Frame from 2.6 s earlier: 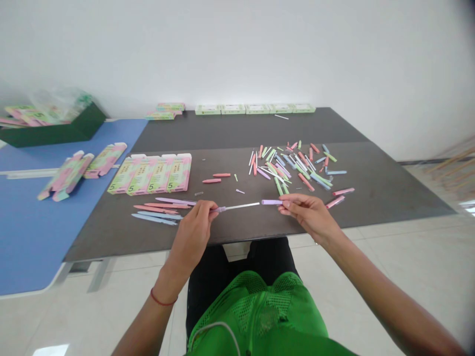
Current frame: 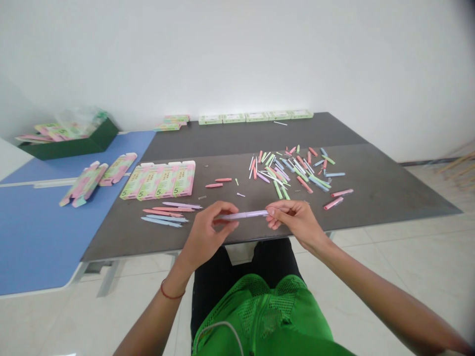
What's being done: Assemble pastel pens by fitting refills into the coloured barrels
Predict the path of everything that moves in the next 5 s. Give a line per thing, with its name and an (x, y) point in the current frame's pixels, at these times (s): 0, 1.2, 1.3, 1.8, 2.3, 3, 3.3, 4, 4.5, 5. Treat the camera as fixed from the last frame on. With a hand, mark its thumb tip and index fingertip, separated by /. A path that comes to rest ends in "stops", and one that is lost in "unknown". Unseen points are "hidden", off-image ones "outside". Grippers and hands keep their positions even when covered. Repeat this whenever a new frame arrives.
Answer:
purple pen front barrel: (230, 217) (232, 218) (232, 218) (236, 221) (234, 218) (231, 216) (227, 215) (227, 214) (231, 217) (213, 218)
purple pen rear barrel: (256, 214) (254, 216) (254, 218) (253, 220) (252, 218) (253, 216) (255, 213) (261, 199) (264, 199) (276, 192)
white pen refill: hidden hidden hidden hidden hidden hidden (243, 214) (247, 209) (248, 210) (257, 201)
left hand: (240, 222)/(236, 210) (239, 221)/(239, 219) (237, 220)/(237, 219) (238, 223)/(238, 224) (235, 218)/(235, 219) (239, 225)/(238, 213) (227, 212)/(224, 228) (225, 214)/(226, 225) (229, 218)/(231, 221) (213, 219)/(214, 215)
right hand: (267, 210)/(265, 210) (263, 213)/(264, 217) (263, 218)/(261, 219) (260, 223)/(252, 224) (262, 222)/(251, 218) (260, 219)/(250, 218) (263, 217)/(252, 214) (258, 200)/(261, 209) (252, 204)/(255, 211) (267, 195)/(266, 202)

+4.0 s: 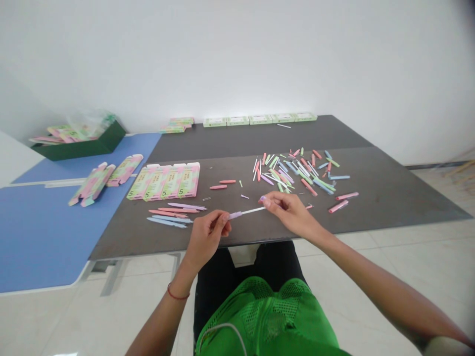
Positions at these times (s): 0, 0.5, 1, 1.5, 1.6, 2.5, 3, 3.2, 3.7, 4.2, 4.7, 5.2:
purple pen front barrel: (232, 216) (237, 218) (217, 219) (222, 219) (222, 219) (222, 219) (222, 219) (222, 219) (222, 219) (222, 219) hidden hidden
purple pen rear barrel: (266, 201) (269, 201) (282, 194) (272, 202) (275, 203) (264, 192) stops
white pen refill: (252, 211) (253, 212) (262, 203) (253, 211) (252, 213) (249, 223) (244, 227) (253, 224) (251, 220) (251, 219) (251, 222) (251, 223)
small metal pen spring: hidden hidden (244, 208) hidden hidden hidden (234, 229) (232, 229) (228, 230) (232, 228) (237, 225) (238, 225)
left hand: (230, 215)/(231, 226) (234, 219)/(236, 222) (218, 220)/(218, 217) (242, 218)/(244, 219) (239, 221)/(239, 223) (228, 229)/(236, 226) (227, 231)/(232, 228) (224, 233)/(231, 227) (223, 230)/(226, 230) (227, 227)/(228, 231) (232, 227)/(233, 229) (231, 228)/(233, 230)
right hand: (264, 202)/(266, 211) (258, 206)/(260, 213) (272, 197)/(271, 204) (264, 205)/(264, 210) (269, 203)/(268, 206) (265, 192)/(263, 192) (251, 228)/(251, 231) (257, 224)/(257, 226) (255, 223)/(255, 223) (258, 219)/(256, 225) stops

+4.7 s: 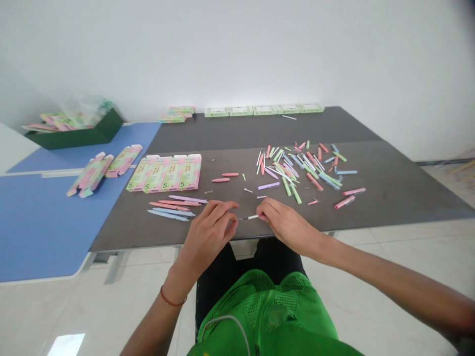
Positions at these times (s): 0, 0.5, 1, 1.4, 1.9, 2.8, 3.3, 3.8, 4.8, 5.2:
purple pen front barrel: hidden hidden hidden hidden (222, 215) (235, 220) (236, 223) (236, 219) (235, 219) (242, 220)
small metal pen spring: (240, 220) (242, 220) (244, 222) (247, 218) (251, 213) hidden hidden hidden hidden hidden
left hand: (234, 222)/(236, 224) (234, 222)/(236, 225) (240, 225)/(242, 226) (241, 226)/(242, 223) (219, 217)/(221, 216) (232, 225)/(235, 220) (237, 226)/(239, 223) (238, 222)/(239, 220) (242, 221)/(241, 218) (239, 224)/(245, 221)
right hand: (264, 216)/(259, 222) (262, 216)/(259, 223) (259, 220)/(249, 221) (253, 225)/(245, 225) (258, 214)/(253, 215) (253, 216)/(246, 219) (250, 215)/(251, 212) (247, 212)/(244, 204) (247, 220)/(247, 205) (253, 224)/(244, 207)

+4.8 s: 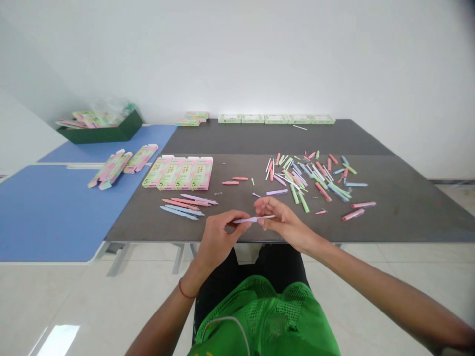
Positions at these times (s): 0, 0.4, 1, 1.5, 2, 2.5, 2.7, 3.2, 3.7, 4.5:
purple pen front barrel: (245, 221) (252, 222) (254, 224) hidden hidden hidden hidden hidden (230, 210) (230, 210)
purple pen rear barrel: (277, 192) (277, 192) (277, 192) (277, 192) (275, 193) (273, 189) (276, 188) (271, 199) (278, 208) (285, 222)
white pen refill: (266, 217) (263, 221) (260, 223) (261, 224) (250, 215) (251, 213) (250, 214) (246, 215) stops
small purple pen plunger: (271, 202) (271, 202) (271, 202) (271, 202) (271, 202) (271, 202) (271, 202) (269, 202) (268, 212) (268, 239)
left hand: (251, 224)/(250, 221) (248, 226)/(254, 224) (248, 227)/(248, 229) (253, 230)/(254, 227) (238, 221)/(243, 217) (238, 219)/(244, 214) (237, 220)/(244, 216) (237, 215)/(243, 212) (263, 232)/(266, 217) (269, 243)/(269, 244)
right hand: (257, 223)/(257, 209) (262, 227)/(254, 210) (263, 230)/(253, 210) (260, 222)/(248, 202) (276, 194)/(269, 193) (276, 190)/(273, 193) (277, 194)/(272, 191) (267, 201)/(266, 204) (269, 212)/(271, 217) (267, 237)/(272, 238)

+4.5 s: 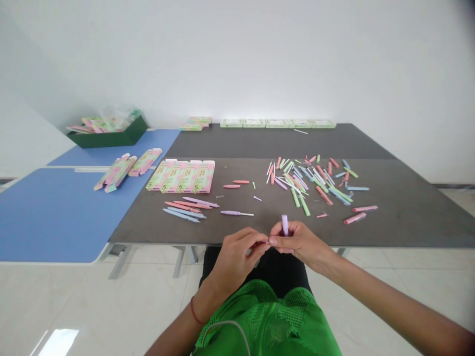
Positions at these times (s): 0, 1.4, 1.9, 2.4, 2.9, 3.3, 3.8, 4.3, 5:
purple pen front barrel: (232, 213) (232, 213) (240, 212) (245, 218) (246, 224) (249, 231) (248, 232) (248, 230) (255, 238)
purple pen rear barrel: (285, 225) (272, 216) (276, 207) (277, 211) (284, 210) (277, 223) (276, 225) (278, 224) (281, 240)
white pen refill: (247, 215) (247, 215) (257, 209) (259, 216) (264, 220) (265, 225) (267, 229) (268, 226) (270, 236)
small purple pen plunger: (268, 241) (260, 213) (266, 206) stops
left hand: (269, 246)/(269, 247) (225, 215)/(228, 211) (234, 216)/(235, 217) (240, 224)/(240, 224) (241, 229)/(242, 227) (249, 237)/(248, 232) (245, 237)/(247, 236) (243, 232)/(245, 235) (249, 241)/(251, 240)
right hand: (267, 240)/(272, 242) (265, 223)/(263, 218) (260, 216)/(259, 203) (261, 218)/(259, 218) (275, 217)/(270, 209) (259, 234)/(256, 226) (253, 234)/(255, 236) (254, 233)/(254, 229) (260, 241)/(262, 249)

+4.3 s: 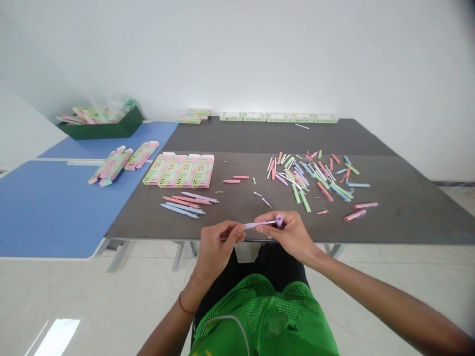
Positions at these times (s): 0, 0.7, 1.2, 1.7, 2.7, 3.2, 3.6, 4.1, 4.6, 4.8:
purple pen front barrel: (249, 226) (255, 234) (253, 230) (244, 222) (239, 222) (238, 223) (233, 208) (230, 209) (221, 211) (221, 211)
purple pen rear barrel: (279, 221) (282, 237) (279, 222) (295, 201) (303, 207) (309, 211) (314, 209) (316, 206) (297, 212) (288, 221)
white pen refill: (268, 222) (270, 232) (273, 219) (274, 209) (271, 212) (275, 213) (284, 209) (288, 204) (280, 210) (274, 215)
left hand: (243, 228)/(245, 231) (249, 238)/(251, 236) (252, 237)/(254, 232) (245, 223)/(247, 222) (241, 224)/(241, 221) (240, 224)/(239, 220) (225, 208)/(233, 210) (233, 210)/(235, 205) (260, 205)/(262, 203) (261, 205)/(263, 203)
right hand: (255, 229)/(254, 225) (261, 238)/(262, 246) (258, 233)/(258, 242) (272, 207)/(272, 209) (275, 211)/(273, 214) (282, 214)/(277, 213) (289, 209)/(286, 209) (293, 205)/(290, 205) (284, 210)/(282, 211) (277, 214)/(272, 219)

